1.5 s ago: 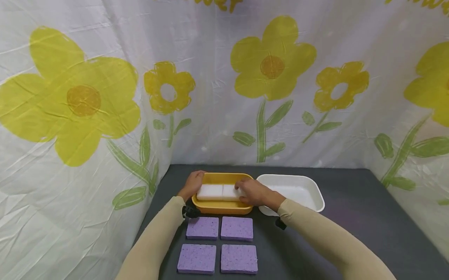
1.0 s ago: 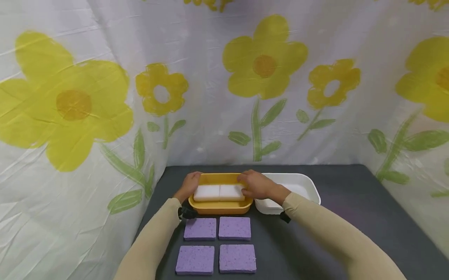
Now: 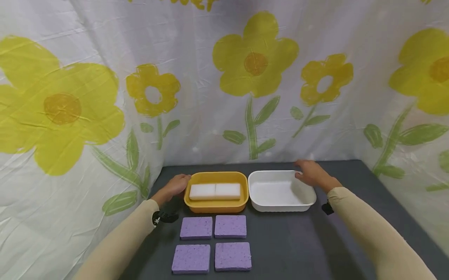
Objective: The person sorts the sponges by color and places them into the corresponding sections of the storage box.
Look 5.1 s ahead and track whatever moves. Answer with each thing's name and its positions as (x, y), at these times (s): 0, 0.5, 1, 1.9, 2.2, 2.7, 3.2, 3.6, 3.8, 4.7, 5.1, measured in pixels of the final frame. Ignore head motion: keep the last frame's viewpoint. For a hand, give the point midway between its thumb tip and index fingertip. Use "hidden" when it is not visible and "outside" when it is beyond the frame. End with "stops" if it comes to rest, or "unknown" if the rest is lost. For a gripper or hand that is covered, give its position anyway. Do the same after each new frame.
purple sponge: (233, 256) (233, 256) (233, 256) (232, 254) (232, 255) (232, 255) (232, 255) (232, 249) (237, 236) (269, 192) (279, 190)
left hand: (186, 177) (186, 178) (207, 191) (217, 253) (217, 255) (218, 256) (217, 257) (219, 249) (225, 236) (257, 193) (266, 192)

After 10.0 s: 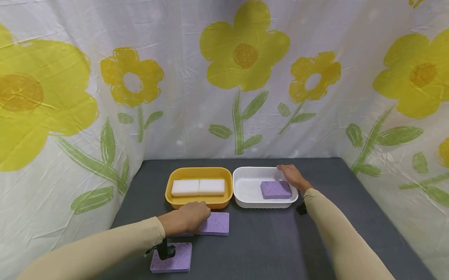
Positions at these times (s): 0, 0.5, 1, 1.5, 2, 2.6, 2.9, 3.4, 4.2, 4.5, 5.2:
purple sponge: (213, 223) (213, 222) (215, 223) (228, 216) (243, 189) (256, 184) (264, 183) (269, 186) (280, 187) stops
left hand: (197, 222) (199, 223) (198, 228) (207, 220) (225, 194) (239, 190) (244, 191) (252, 191) (264, 192) stops

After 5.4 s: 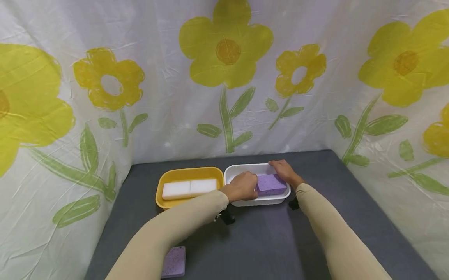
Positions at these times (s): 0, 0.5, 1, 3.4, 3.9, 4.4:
purple sponge: (173, 262) (173, 262) (173, 262) (162, 272) stops
left hand: (249, 191) (249, 192) (241, 195) (156, 262) unknown

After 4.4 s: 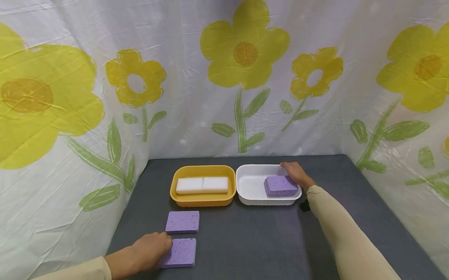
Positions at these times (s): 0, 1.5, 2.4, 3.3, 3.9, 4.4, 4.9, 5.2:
purple sponge: (178, 253) (199, 224) (224, 198) (246, 182) (249, 181) (252, 185) (254, 186) (255, 188)
left hand: (159, 252) (179, 229) (207, 201) (231, 184) (237, 180) (241, 182) stops

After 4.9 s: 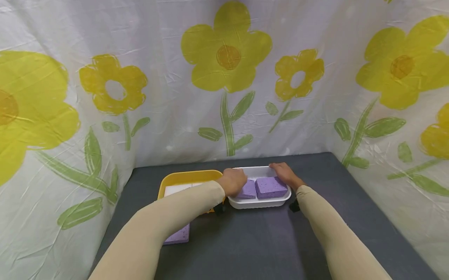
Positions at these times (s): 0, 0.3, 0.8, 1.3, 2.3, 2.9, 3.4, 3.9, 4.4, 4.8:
purple sponge: (178, 235) (178, 235) (178, 235) (178, 235) (178, 235) (178, 235) (166, 234) (168, 233) (187, 231) (220, 222)
left hand: (235, 185) (234, 187) (234, 188) (229, 188) (202, 211) (169, 230) (154, 233) (155, 237) (179, 232) (212, 221)

